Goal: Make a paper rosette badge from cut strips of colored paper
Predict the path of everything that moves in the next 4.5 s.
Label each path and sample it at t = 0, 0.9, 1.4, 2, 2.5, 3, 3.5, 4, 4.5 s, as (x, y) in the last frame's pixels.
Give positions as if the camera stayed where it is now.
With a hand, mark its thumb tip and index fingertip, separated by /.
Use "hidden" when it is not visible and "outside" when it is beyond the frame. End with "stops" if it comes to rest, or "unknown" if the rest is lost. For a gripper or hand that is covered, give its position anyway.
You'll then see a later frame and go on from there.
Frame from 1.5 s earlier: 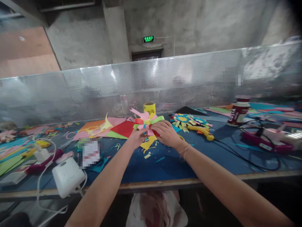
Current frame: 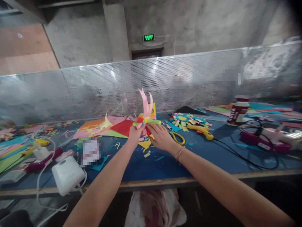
paper rosette with pink tails: (146, 120) (144, 120) (147, 125) (150, 128) (145, 125) (144, 125) (148, 128) stops
left hand: (147, 124)/(145, 122) (144, 124)/(142, 123) (143, 128)/(142, 125) (138, 120)/(141, 121) (142, 125)/(139, 124) (141, 125)/(138, 123) (144, 127)/(142, 126) stops
right hand: (150, 136)/(146, 125) (149, 137)/(145, 126) (159, 122)/(153, 126) (157, 126)/(160, 121) (150, 122)/(151, 120) (152, 122)/(149, 123) (151, 126)/(153, 124) (151, 128)/(151, 123) (150, 126)/(151, 120)

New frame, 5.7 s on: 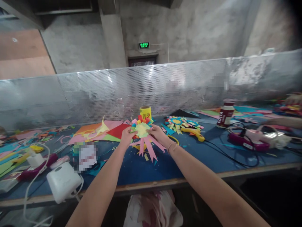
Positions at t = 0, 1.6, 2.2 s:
paper rosette with pink tails: (142, 130) (170, 116) (170, 119)
left hand: (139, 131)/(137, 129) (119, 127)/(121, 129) (126, 138)/(124, 138)
right hand: (146, 131)/(147, 127) (170, 122)/(168, 124) (150, 135)/(149, 136)

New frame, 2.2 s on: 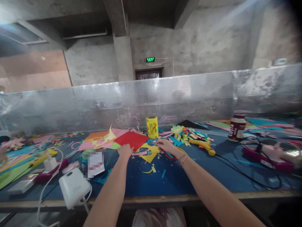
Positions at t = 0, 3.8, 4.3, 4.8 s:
pink paper sheet: (119, 132) (142, 135) (151, 141) (152, 138)
left hand: (133, 147)/(130, 147) (129, 128)/(132, 127) (133, 137)/(132, 137) (129, 134)/(130, 135)
right hand: (157, 145)/(156, 146) (155, 140)/(153, 140) (170, 132)/(171, 131) (172, 131)/(173, 131)

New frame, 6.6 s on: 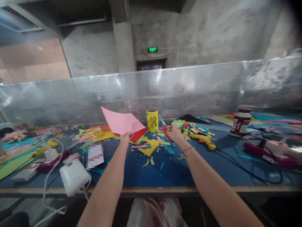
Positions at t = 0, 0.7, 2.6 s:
pink paper sheet: (123, 122) (119, 112) hidden
red-handled scissors: (166, 130) (154, 137) (155, 135)
left hand: (131, 131)/(128, 127) (132, 123)/(133, 124) unknown
right hand: (162, 130)/(166, 127) (148, 137)/(154, 134) (148, 134)/(154, 133)

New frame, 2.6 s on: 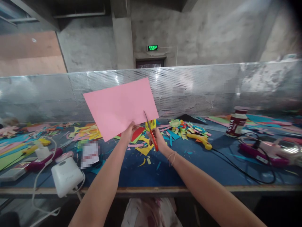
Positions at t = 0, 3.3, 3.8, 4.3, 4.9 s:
pink paper sheet: hidden (132, 112) (136, 113) (135, 113) (138, 113)
red-handled scissors: (152, 134) hidden (157, 132) (156, 132) (159, 131)

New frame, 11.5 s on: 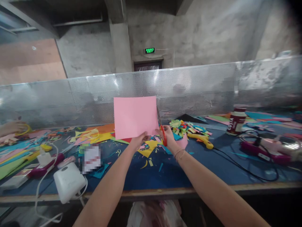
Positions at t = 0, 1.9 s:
pink paper sheet: (136, 117) (127, 109)
left hand: (147, 132)/(148, 133) (135, 124)/(138, 126)

